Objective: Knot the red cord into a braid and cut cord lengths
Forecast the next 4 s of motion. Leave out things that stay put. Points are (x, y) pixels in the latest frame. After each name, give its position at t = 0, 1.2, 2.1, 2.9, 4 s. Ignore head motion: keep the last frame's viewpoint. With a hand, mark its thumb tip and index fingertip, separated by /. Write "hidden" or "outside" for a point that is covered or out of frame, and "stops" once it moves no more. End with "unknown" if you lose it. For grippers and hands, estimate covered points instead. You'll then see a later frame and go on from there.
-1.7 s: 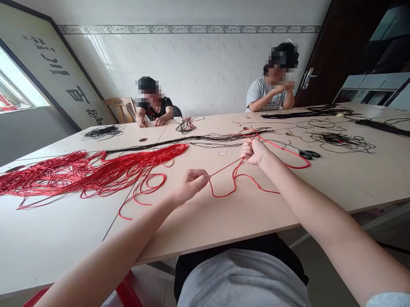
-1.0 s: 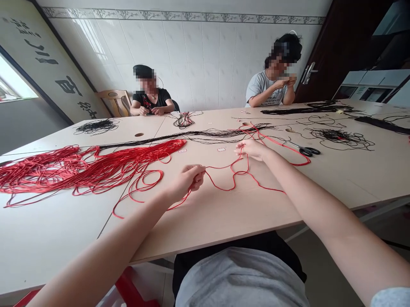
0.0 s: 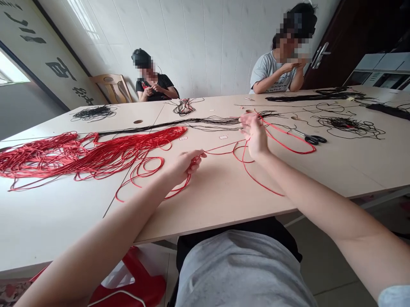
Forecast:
red cord: (208, 153) (209, 157) (204, 153) (208, 157) (215, 170)
left hand: (203, 153)/(203, 160) (208, 158)/(202, 165) (200, 155)/(198, 160) (202, 156)/(201, 162) (216, 168)/(216, 175)
right hand: (251, 117)/(236, 122) (223, 154)/(237, 149) (264, 118)/(268, 125) (216, 165)/(215, 164) (218, 165)/(220, 172)

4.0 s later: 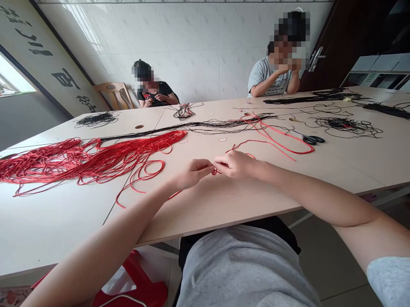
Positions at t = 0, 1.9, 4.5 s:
red cord: (215, 171) (204, 175) (205, 173)
left hand: (216, 168)/(216, 176) (204, 174)/(202, 180) (205, 172)/(198, 178)

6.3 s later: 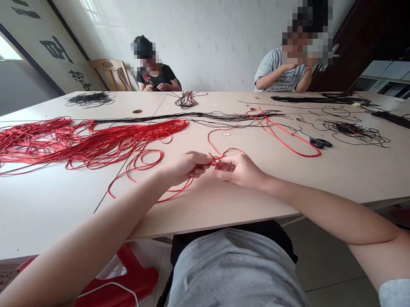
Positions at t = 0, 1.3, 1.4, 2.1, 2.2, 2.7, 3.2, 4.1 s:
red cord: (215, 161) (199, 148) (200, 148) (203, 151) (205, 153) (205, 156) (211, 164) (206, 157)
left hand: (213, 163)/(208, 168) (197, 145)/(197, 151) (198, 145)/(199, 151) (200, 149)/(203, 151) (201, 150)/(203, 151) (204, 153)/(205, 157) (214, 161)/(211, 170) (206, 151)/(206, 160)

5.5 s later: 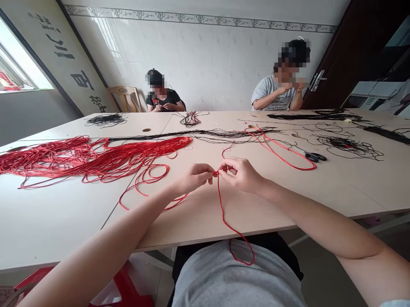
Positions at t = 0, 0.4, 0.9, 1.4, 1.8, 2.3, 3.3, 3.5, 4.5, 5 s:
red cord: (216, 174) (217, 173) (218, 174) (216, 172) (215, 169) (211, 167) (219, 175) (218, 176) (212, 169) (211, 167)
left hand: (214, 176)/(215, 181) (215, 174)/(217, 178) (220, 174)/(217, 177) (219, 174)/(215, 179) (216, 169)/(212, 177) (212, 166)/(209, 175) (221, 175)/(214, 180) (221, 175)/(214, 181) (216, 169)/(210, 178) (213, 164)/(209, 174)
right hand: (222, 172)/(220, 175) (221, 174)/(217, 174) (219, 173)/(218, 174) (222, 165)/(222, 165) (215, 185)/(225, 192) (222, 170)/(217, 169) (221, 176)/(217, 176) (221, 176)/(222, 178) (211, 169)/(218, 179) (215, 170)/(230, 179)

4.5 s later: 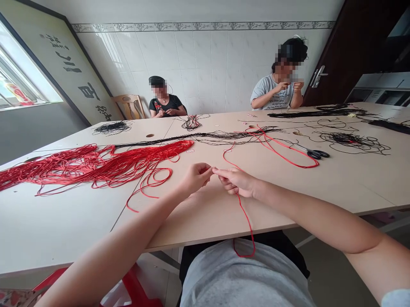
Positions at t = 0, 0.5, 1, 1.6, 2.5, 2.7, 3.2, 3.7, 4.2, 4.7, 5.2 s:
red cord: (213, 171) (212, 169) (218, 173) (220, 175) (222, 171) (220, 170) (224, 175) (222, 173) (219, 169) (219, 172) (220, 177)
left hand: (217, 170)/(211, 179) (214, 165)/(210, 175) (219, 174)/(218, 184) (218, 175)/(207, 183) (220, 171)/(211, 180) (220, 170)/(211, 179) (222, 171)/(221, 183) (222, 171)/(219, 182) (220, 169)/(212, 179) (218, 171)/(208, 182) (218, 176)/(205, 185)
right hand: (212, 170)/(220, 180) (216, 171)/(231, 180) (220, 171)/(232, 182) (222, 168)/(229, 174) (223, 168)/(238, 162) (226, 167)/(241, 161) (226, 172)/(243, 169) (230, 159)/(240, 161) (217, 167)/(229, 176) (221, 171)/(239, 177) (245, 158)/(248, 158)

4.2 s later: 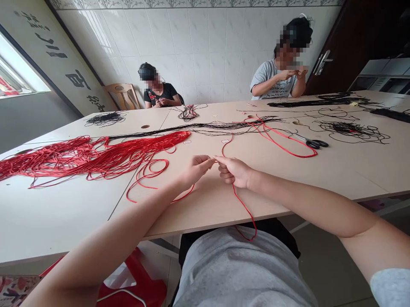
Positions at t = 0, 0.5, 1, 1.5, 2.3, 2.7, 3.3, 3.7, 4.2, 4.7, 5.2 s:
red cord: (215, 159) (214, 162) (215, 167) (212, 160) (218, 173) (216, 181) (213, 182) (213, 182) (214, 174) (218, 194) (215, 197)
left hand: (215, 160)/(207, 170) (213, 162)/(203, 172) (213, 167)/(200, 175) (207, 157)/(198, 167) (218, 171)/(214, 182) (217, 179)/(210, 187) (215, 180)/(206, 187) (214, 177)/(207, 186) (214, 173)/(206, 181) (217, 193)/(212, 201) (216, 195)/(206, 200)
right hand: (213, 157)/(225, 166) (216, 162)/(234, 167) (242, 148)/(245, 149) (231, 173)/(233, 173) (222, 170)/(231, 175) (279, 140)/(285, 142) (261, 139)/(264, 137) (274, 161)/(277, 158) (230, 123)/(230, 127) (251, 145)/(254, 145) (206, 136)/(206, 138)

